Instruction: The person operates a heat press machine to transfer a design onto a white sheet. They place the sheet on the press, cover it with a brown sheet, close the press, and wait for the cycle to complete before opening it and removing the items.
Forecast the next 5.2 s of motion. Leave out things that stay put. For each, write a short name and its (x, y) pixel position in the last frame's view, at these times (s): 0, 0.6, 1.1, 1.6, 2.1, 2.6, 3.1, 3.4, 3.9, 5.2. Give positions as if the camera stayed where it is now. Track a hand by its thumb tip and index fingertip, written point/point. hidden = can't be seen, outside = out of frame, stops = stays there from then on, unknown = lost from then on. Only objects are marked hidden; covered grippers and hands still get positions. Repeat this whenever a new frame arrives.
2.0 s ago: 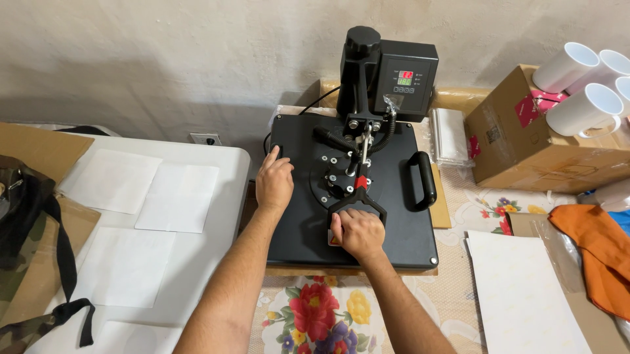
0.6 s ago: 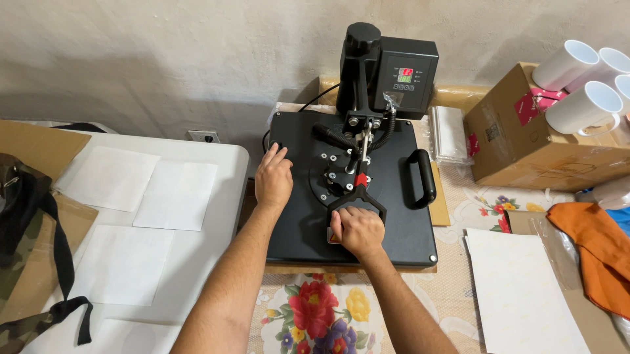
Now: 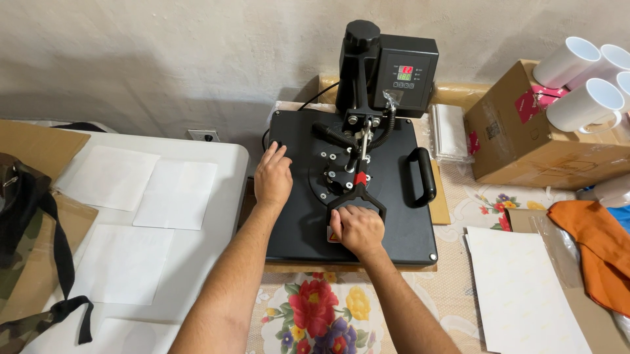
left hand: (286, 168)/(290, 162) (280, 164)/(269, 140) (282, 158)/(265, 148) (283, 163)/(270, 155) stops

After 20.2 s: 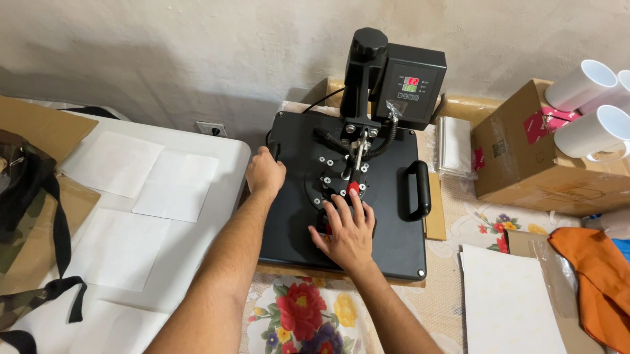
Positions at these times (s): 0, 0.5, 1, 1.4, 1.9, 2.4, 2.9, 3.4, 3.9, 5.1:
right hand: (312, 225)/(324, 203) (311, 226)/(323, 203) (312, 226)/(322, 202) (312, 226)/(323, 203) (313, 226)/(325, 203) (316, 226)/(326, 202) (317, 227)/(327, 202) (313, 225)/(323, 201) (310, 228)/(322, 202) (321, 235)/(326, 217)

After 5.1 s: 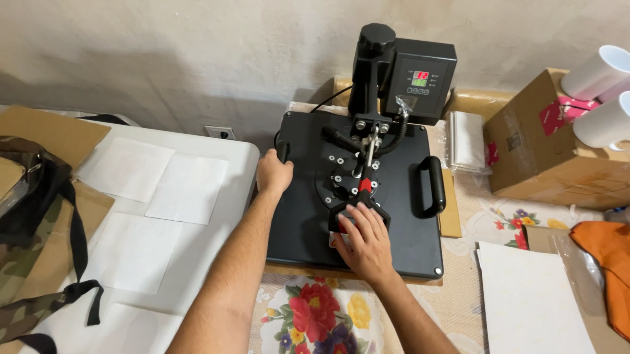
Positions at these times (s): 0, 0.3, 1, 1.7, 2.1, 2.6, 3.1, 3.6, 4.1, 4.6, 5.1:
black heat press lever handle with red trim: (363, 197) (363, 197) (361, 198) (362, 199) (363, 197) (364, 202) (367, 205) (374, 206) (377, 193) (393, 118) (386, 46)
right hand: (335, 232)/(340, 214) (334, 234)/(342, 218) (325, 239)/(351, 233) (322, 233)/(345, 233) (325, 231)/(343, 229) (323, 233)/(350, 239) (325, 237)/(353, 248) (328, 251)/(360, 255) (354, 224)/(349, 225) (363, 130)/(383, 69) outside

